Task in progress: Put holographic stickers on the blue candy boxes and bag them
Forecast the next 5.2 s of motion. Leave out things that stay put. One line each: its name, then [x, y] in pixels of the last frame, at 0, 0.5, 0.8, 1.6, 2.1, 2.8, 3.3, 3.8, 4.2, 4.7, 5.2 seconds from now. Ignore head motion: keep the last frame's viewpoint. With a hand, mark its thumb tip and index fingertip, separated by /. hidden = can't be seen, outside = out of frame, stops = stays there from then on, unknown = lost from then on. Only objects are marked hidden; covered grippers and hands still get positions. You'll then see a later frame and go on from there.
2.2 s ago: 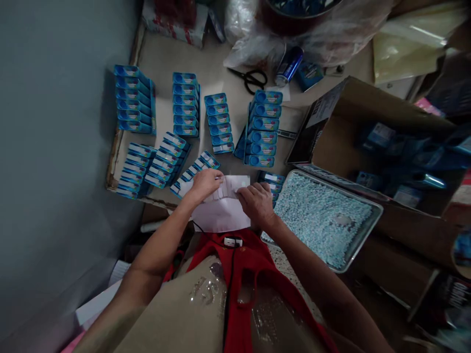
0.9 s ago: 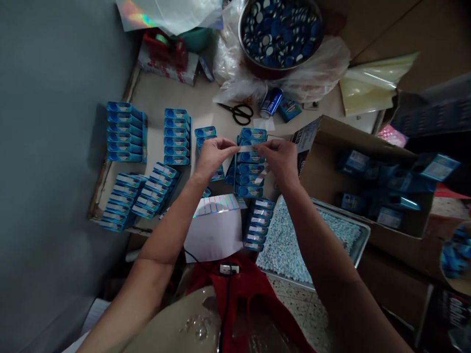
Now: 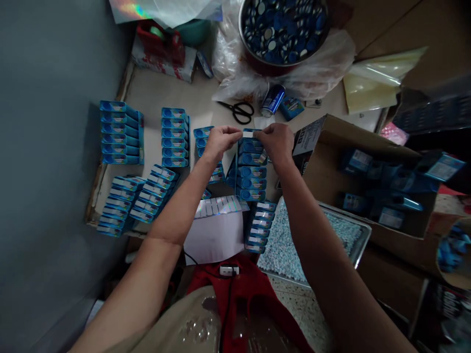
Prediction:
small holographic sticker: hidden hidden hidden [248, 158] [249, 146] stops
left hand: [246, 135]/[239, 134] [240, 135]/[233, 138] [262, 171]/[257, 155] [244, 157]/[237, 162] [241, 143]/[236, 146] [245, 145]/[235, 148] [231, 199]/[227, 187] [234, 203]/[232, 199] [237, 207]/[235, 208] [222, 198]/[222, 200] [228, 165]/[235, 176]

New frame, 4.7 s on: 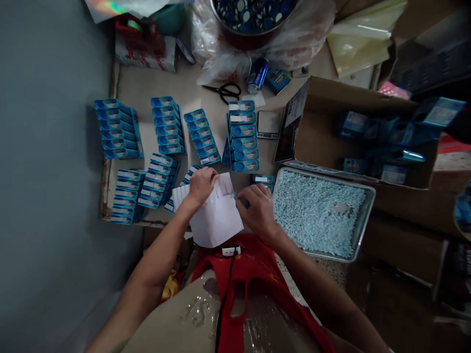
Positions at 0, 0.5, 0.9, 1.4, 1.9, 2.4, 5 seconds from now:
small holographic sticker: hidden [232, 147] [234, 138] [235, 131] [236, 133] [238, 132] hidden
left hand: [218, 176]/[218, 178] [212, 133]/[223, 149] [230, 134]/[224, 142] [230, 127]/[225, 135] [234, 130]/[227, 138] [196, 188]/[182, 183] [144, 255]/[142, 249]
right hand: [238, 196]/[238, 201] [239, 148]/[246, 150] [243, 135]/[247, 139] [244, 129]/[247, 133] [244, 131]/[257, 126] [261, 161]/[266, 168] [271, 282]/[267, 278]

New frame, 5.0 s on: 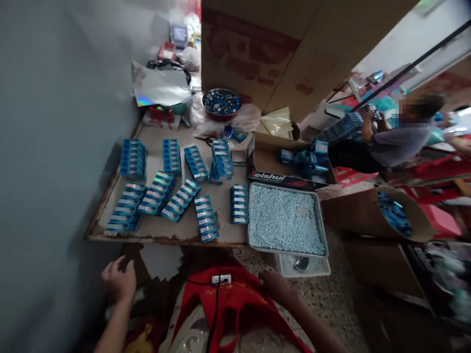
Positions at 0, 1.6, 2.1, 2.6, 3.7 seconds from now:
row of blue candy boxes: [223, 159] [223, 157] [227, 158] [247, 189] [248, 191]
row of blue candy boxes: hidden hidden hidden [225, 155] [221, 167]
left hand: [137, 258]/[134, 256] [216, 152]/[209, 152] unknown
right hand: [264, 285]/[260, 284] [236, 155]/[236, 157] [234, 154]/[233, 153] [256, 183]/[253, 184] [222, 163]/[221, 154]

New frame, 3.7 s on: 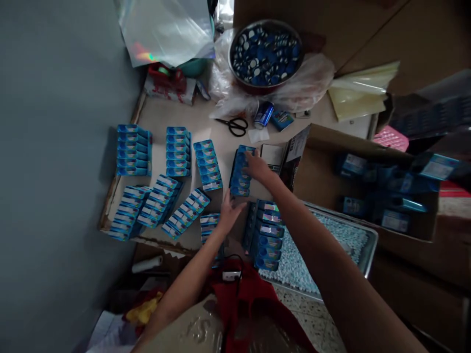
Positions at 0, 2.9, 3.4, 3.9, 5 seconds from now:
holographic sticker sheet: [166, 30] [417, 160] [342, 186] [373, 212] [321, 260]
row of blue candy boxes: [242, 172] [256, 167] stops
small white paper sheet: hidden [354, 207] [319, 180] stops
left hand: [242, 204]/[232, 189] [191, 140]/[181, 124] [193, 138]/[181, 124] [209, 144]/[202, 131] [354, 264]/[337, 246]
right hand: [245, 169]/[247, 152] [460, 212]/outside [409, 186]/[400, 205] [439, 233]/[437, 248] [314, 306]/[311, 297]

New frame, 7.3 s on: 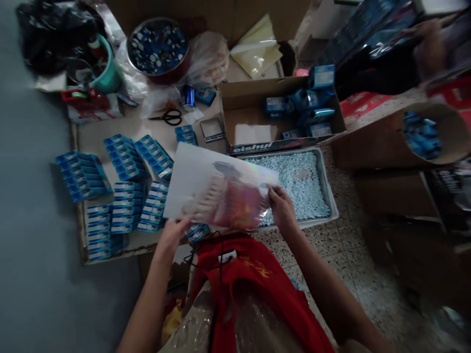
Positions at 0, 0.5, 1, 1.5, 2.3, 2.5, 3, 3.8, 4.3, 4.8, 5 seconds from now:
holographic sticker sheet: [221, 189] [225, 201] [218, 204] [216, 205] [223, 209] [226, 208] [228, 211] [229, 211] [232, 210] [236, 207] [249, 192]
right hand: [269, 191]/[265, 188] [225, 165]/[222, 168] [240, 173]/[239, 170] [229, 180]/[231, 176] [235, 183]/[235, 186] [239, 179]/[237, 185] [235, 186]/[232, 192] [226, 190]/[225, 194] [227, 191]/[225, 196] [230, 193]/[228, 192] [233, 175]/[233, 177]

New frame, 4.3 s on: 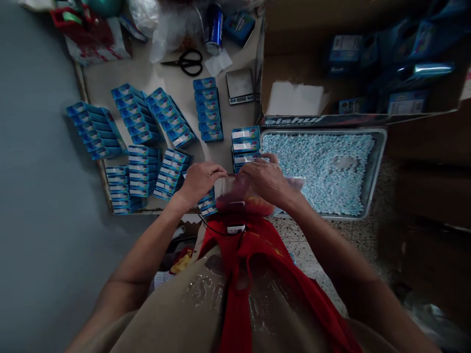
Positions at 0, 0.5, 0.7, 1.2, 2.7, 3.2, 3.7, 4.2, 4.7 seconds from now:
holographic sticker sheet: [247, 195] [252, 194] [272, 180] [267, 154] [253, 148] stops
small holographic sticker: hidden hidden hidden hidden [179, 110] [163, 137] [168, 139] [170, 140] [172, 140]
left hand: [225, 174]/[226, 176] [223, 170]/[223, 173] [228, 157]/[224, 162] [228, 116]/[226, 126] [169, 110]/[190, 120] [157, 137]/[165, 145] [160, 140]/[163, 145] [164, 142]/[166, 146] [164, 143]/[167, 146]
right hand: [245, 175]/[242, 180] [249, 178]/[246, 176] [257, 158]/[257, 159] [257, 105]/[257, 111] [150, 92]/[170, 107] [162, 130]/[172, 135] [171, 133]/[178, 137] [174, 134]/[179, 138] [175, 135]/[180, 138]

